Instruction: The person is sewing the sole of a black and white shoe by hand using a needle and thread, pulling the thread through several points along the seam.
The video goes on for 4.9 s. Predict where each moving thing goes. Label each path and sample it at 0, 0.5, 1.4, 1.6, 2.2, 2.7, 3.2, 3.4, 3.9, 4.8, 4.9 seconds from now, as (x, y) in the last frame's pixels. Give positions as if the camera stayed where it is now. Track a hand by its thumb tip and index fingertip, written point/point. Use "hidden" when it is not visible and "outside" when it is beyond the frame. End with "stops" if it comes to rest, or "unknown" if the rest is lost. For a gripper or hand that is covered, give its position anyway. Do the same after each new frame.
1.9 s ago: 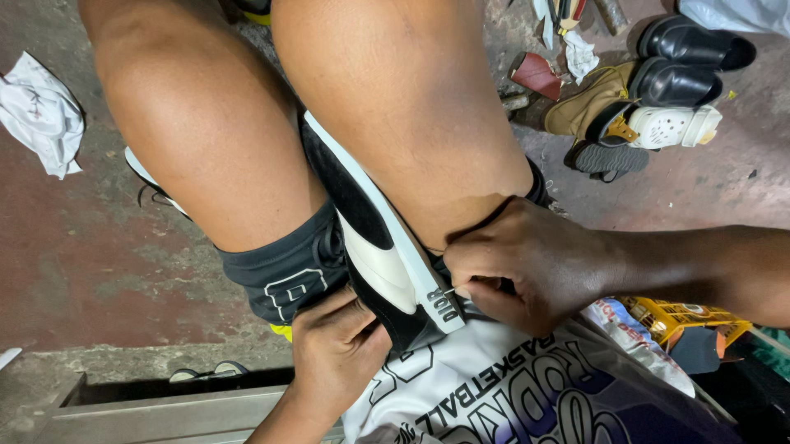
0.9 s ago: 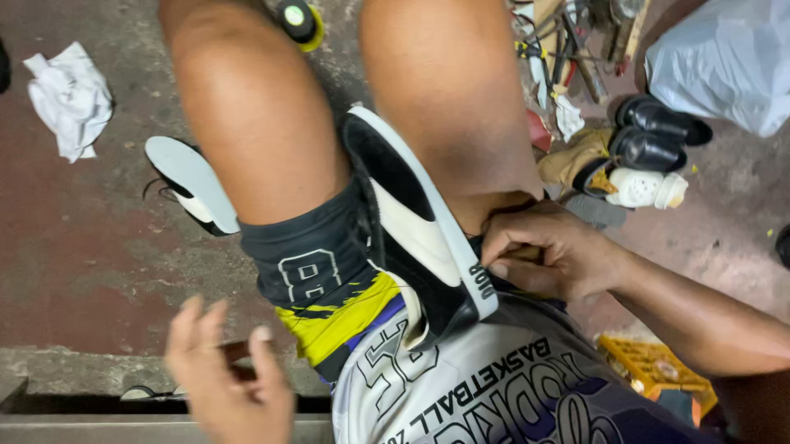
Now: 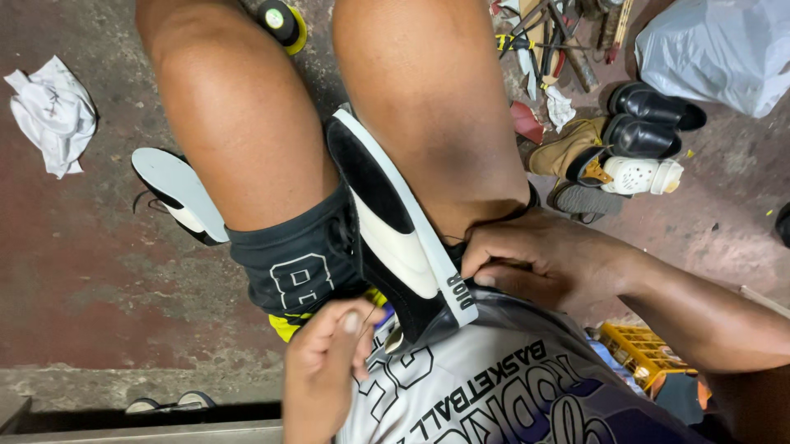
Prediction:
black and white sneaker: (395, 232) (394, 234) (387, 237) (388, 236) (382, 237) (396, 211) (396, 210) (388, 215) (390, 224) (379, 225) (390, 223)
wooden-handled stitching awl: (500, 264) hidden hidden hidden hidden (537, 256) (491, 299) (543, 269) (584, 222) (533, 288) (495, 297)
black sewing thread: (452, 239) (450, 239) (455, 240) (456, 240) (482, 253) (510, 266) (434, 289) (406, 284) (393, 289) (448, 316) (446, 311)
left hand: (355, 321)/(376, 318) (392, 314)/(402, 312) (392, 317)/(393, 327) (392, 317)/(391, 330) (351, 309)/(346, 295) (496, 276)/(486, 258) (402, 279)/(395, 235) (385, 299)/(394, 243) (367, 300)/(384, 272) (482, 345)/(466, 239) (486, 342)/(459, 225)
right hand: (479, 280)/(477, 276) (478, 292)/(482, 283) (472, 296)/(475, 272) (468, 297)/(493, 275) (508, 261)/(572, 246) (508, 286)/(557, 255) (478, 318)/(466, 314) (498, 295)/(487, 291) (537, 216)/(546, 217) (488, 313)/(484, 302) (465, 318)/(460, 307)

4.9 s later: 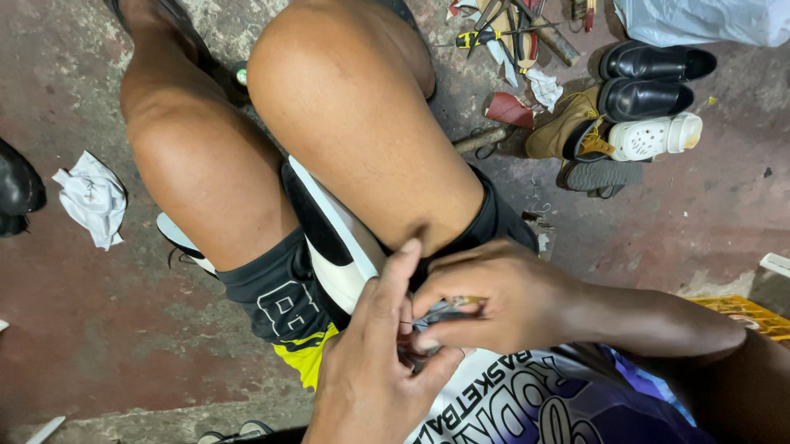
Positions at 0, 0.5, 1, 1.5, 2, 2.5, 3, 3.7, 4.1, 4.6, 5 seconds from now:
black and white sneaker: (339, 249) (342, 256) (342, 252) (366, 257) (380, 250) (402, 243) (380, 252) (366, 261) (363, 258) (357, 260) (362, 266)
wooden-handled stitching awl: (462, 302) (467, 310) (472, 317) (470, 288) (477, 283) (496, 272) (478, 276) hidden hidden (514, 238) (466, 242)
black sewing thread: (410, 323) (462, 349) (452, 331) (446, 272) (454, 277) (463, 282) (452, 282) hidden hidden hidden hidden
left hand: (457, 348)/(401, 241) (471, 361)/(400, 240) (453, 347)/(405, 253) (379, 331)/(374, 330) (297, 368)/(301, 369) (356, 308)/(328, 293) (350, 312)/(328, 325) (343, 352)/(336, 371) (298, 359)/(297, 356) (264, 371)/(311, 357) (358, 334)/(345, 351)
right hand: (434, 327)/(428, 317) (697, 51)/(689, 70) (471, 334)/(435, 286) (440, 344)/(425, 262) (443, 327)/(434, 261) (464, 314)/(458, 249) (448, 327)/(438, 252) (518, 345)/(484, 245) (443, 339)/(428, 281) (497, 253)/(494, 265) (466, 256)/(466, 274)

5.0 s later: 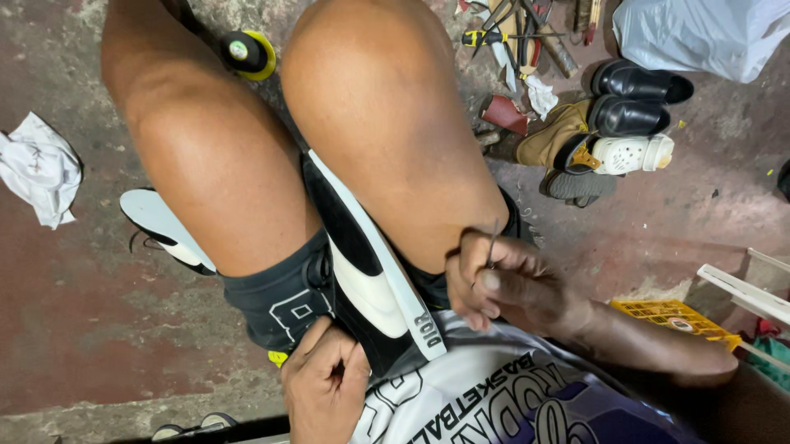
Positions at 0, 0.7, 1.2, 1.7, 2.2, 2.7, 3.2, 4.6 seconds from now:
black and white sneaker: (368, 269) (371, 263) (366, 250) (341, 249) (335, 248) (330, 249) (339, 252) (348, 262)
wooden-handled stitching awl: (490, 257) (469, 226) (545, 247) (421, 346) (427, 337) (462, 315) (454, 314) (454, 306)
left hand: (362, 340)/(348, 357) (352, 328)/(329, 364) (356, 330)/(358, 287) (325, 366)/(336, 292) (334, 359)/(340, 289) (348, 350)/(339, 301) (345, 354)/(346, 299) (352, 356)/(359, 331)
right hand: (491, 272)/(486, 288) (491, 243)/(496, 266) (561, 229)/(504, 242) (457, 353)/(421, 342) (437, 339)/(402, 327) (453, 322)/(412, 314) (439, 328)/(406, 325) (472, 315)/(425, 309)

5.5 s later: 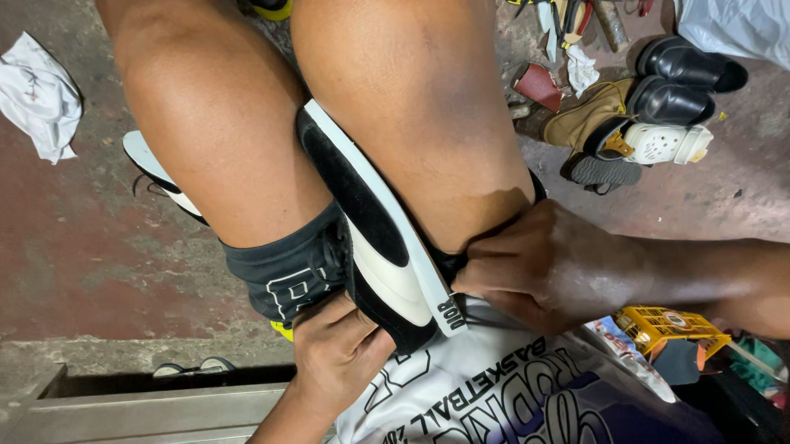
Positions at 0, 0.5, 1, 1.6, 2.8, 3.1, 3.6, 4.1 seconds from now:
black and white sneaker: (380, 232) (376, 229) (418, 254) (483, 237) (388, 255) (384, 252) (383, 257) (377, 264)
wooden-handled stitching awl: (459, 292) (454, 295) (532, 255) hidden hidden hidden hidden hidden
black sewing thread: hidden hidden hidden hidden hidden (440, 239) (448, 250) (451, 252)
left hand: (388, 321)/(393, 290) (386, 317)/(393, 290) (373, 374)/(366, 363) (432, 365)/(407, 342) (392, 329)/(403, 327) (384, 330)/(386, 340) (389, 336)/(386, 347) (385, 334)/(381, 351)
right hand: (488, 297)/(469, 286) (478, 288)/(471, 287) (510, 277)/(504, 276) (580, 239)/(561, 239) (473, 324)/(461, 311) (483, 323)/(465, 308) (470, 320)/(469, 297) (459, 305)/(513, 277)

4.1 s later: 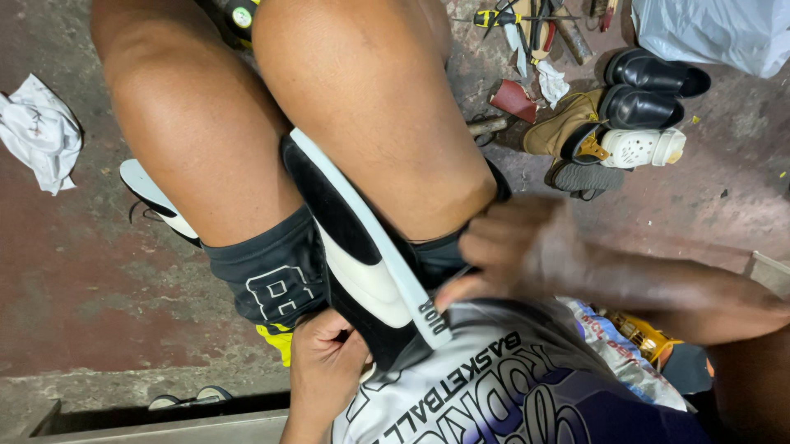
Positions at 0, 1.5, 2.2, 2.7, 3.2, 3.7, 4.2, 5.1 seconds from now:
black and white sneaker: (364, 253) (361, 223) (355, 241) (353, 232) (353, 245) (366, 241) (375, 247) (361, 249)
wooden-handled stitching awl: hidden (484, 284) (627, 103) (558, 183) (476, 278) (468, 275) (471, 279) (484, 293)
black sewing thread: (434, 239) (425, 293) (448, 338) (480, 328) (457, 270) (446, 280) (451, 282) (435, 299)
left hand: (374, 323)/(371, 339) (354, 280)/(359, 228) (472, 343)/(403, 215) (474, 331)/(417, 201) (335, 337)/(339, 321) (266, 349)/(259, 393) (362, 322)/(332, 350) (284, 341)/(311, 354)
right hand: (442, 287)/(491, 256) (471, 312)/(473, 306) (607, 104)/(616, 102) (507, 282)/(486, 250) (465, 337)/(439, 255) (431, 335)/(417, 256) (439, 342)/(424, 255) (458, 313)/(454, 286)

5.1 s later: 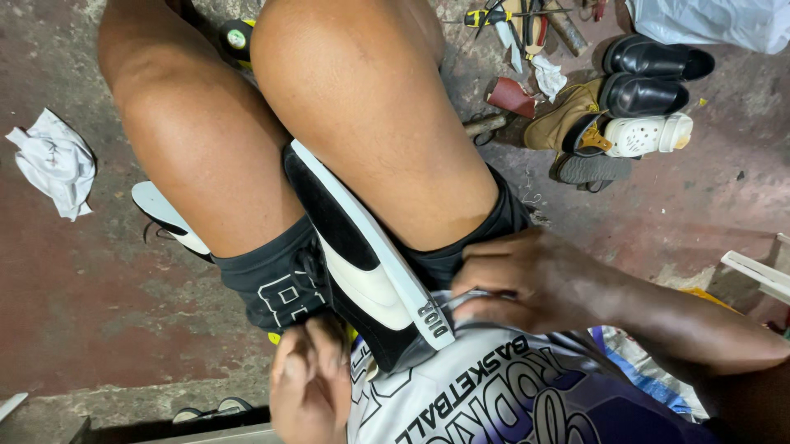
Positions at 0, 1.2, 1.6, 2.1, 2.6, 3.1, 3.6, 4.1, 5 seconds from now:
black and white sneaker: (364, 257) (377, 276) (401, 292) (457, 212) (443, 214) (438, 228) (437, 225) (432, 225) (432, 208)
wooden-handled stitching awl: (488, 294) (485, 223) (528, 307) hidden hidden hidden hidden hidden hidden
black sewing thread: (438, 302) (497, 196) (538, 224) (601, 267) (601, 267) (601, 267) (601, 267) (601, 267) (385, 244)
left hand: (296, 350)/(322, 362) (385, 353)/(359, 362) (450, 408)/(429, 386) (343, 433)/(320, 441) (417, 358)/(376, 318) (324, 337)/(321, 320) (347, 359)/(347, 329) (194, 304)/(203, 279) (365, 305)/(354, 293)
right hand: (462, 314)/(458, 288) (470, 235)/(487, 261) (526, 348)/(486, 277) (500, 184)/(452, 168) (498, 186)/(443, 172) (492, 193)/(448, 183) (481, 190)/(436, 185) (476, 195)/(429, 195) (472, 178)/(430, 178)

